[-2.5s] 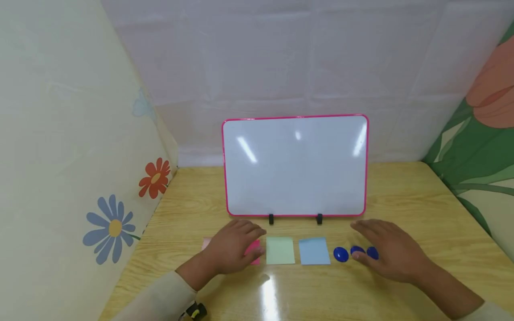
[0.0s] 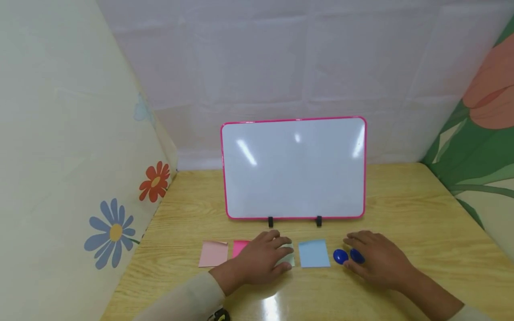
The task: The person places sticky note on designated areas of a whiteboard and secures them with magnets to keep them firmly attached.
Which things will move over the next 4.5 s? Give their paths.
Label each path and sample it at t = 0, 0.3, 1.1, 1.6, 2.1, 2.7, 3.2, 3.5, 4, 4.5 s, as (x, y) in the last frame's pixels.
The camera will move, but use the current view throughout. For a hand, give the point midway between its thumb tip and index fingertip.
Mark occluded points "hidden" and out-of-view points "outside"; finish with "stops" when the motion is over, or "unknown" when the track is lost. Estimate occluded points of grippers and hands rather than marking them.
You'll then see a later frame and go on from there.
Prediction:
left hand: (283, 257) (285, 257) (291, 256) (293, 256) (293, 255) (292, 246) stops

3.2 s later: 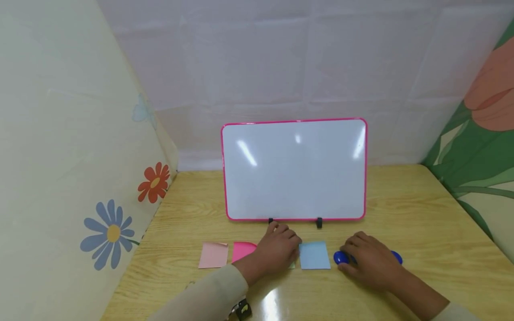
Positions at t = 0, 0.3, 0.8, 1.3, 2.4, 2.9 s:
light blue sticky note: (315, 256) (315, 256) (315, 256) (315, 255) (316, 249) (317, 242)
round blue magnet: (341, 259) (341, 259) (341, 259) (341, 259) (343, 251) (345, 242)
left hand: (290, 245) (289, 245) (290, 245) (291, 244) (292, 237) (293, 228)
right hand: (331, 259) (331, 259) (331, 259) (330, 261) (333, 253) (336, 243)

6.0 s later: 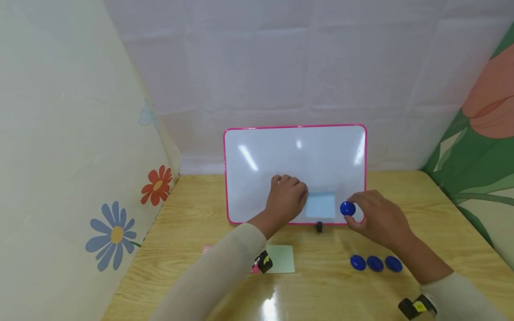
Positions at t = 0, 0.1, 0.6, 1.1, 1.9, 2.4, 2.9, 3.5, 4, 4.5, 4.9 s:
light blue sticky note: (320, 205) (321, 204) (322, 200) (323, 195) (325, 189) (326, 185) (326, 182) (327, 178) (328, 175) stops
round blue magnet: (348, 209) (348, 208) (347, 202) (347, 198) (346, 191) (345, 187) (345, 184) (345, 179) (344, 176) (344, 172) (343, 170)
left hand: (298, 192) (298, 191) (300, 187) (300, 183) (303, 177) (303, 174) (303, 170) (306, 166) (306, 164) stops
right hand: (339, 212) (339, 210) (339, 205) (339, 201) (338, 195) (337, 190) (336, 187) (336, 182) (336, 179) (336, 175) (335, 172)

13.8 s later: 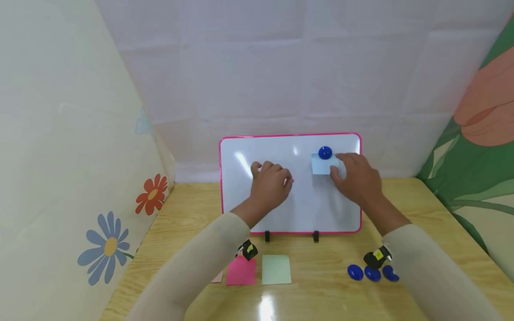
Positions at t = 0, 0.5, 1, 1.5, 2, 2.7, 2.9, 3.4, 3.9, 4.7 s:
left hand: (283, 180) (274, 192) (267, 198) (261, 208) (258, 220) (256, 238) (255, 242) (255, 249) (254, 252) (254, 256)
right hand: (327, 163) (329, 172) (331, 181) (331, 189) (332, 198) (336, 213) (338, 214) (338, 222) (340, 227) (339, 241)

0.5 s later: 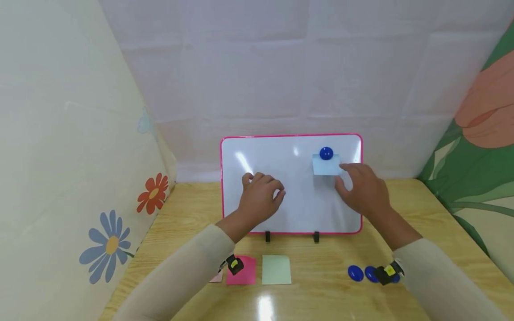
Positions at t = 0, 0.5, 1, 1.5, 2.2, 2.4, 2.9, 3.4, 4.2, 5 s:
left hand: (276, 192) (269, 198) (263, 208) (260, 220) (257, 238) (257, 242) (256, 248) (255, 252) (255, 256) (254, 257)
right hand: (331, 173) (333, 181) (333, 189) (334, 198) (338, 213) (340, 215) (340, 223) (341, 228) (340, 242) (340, 254)

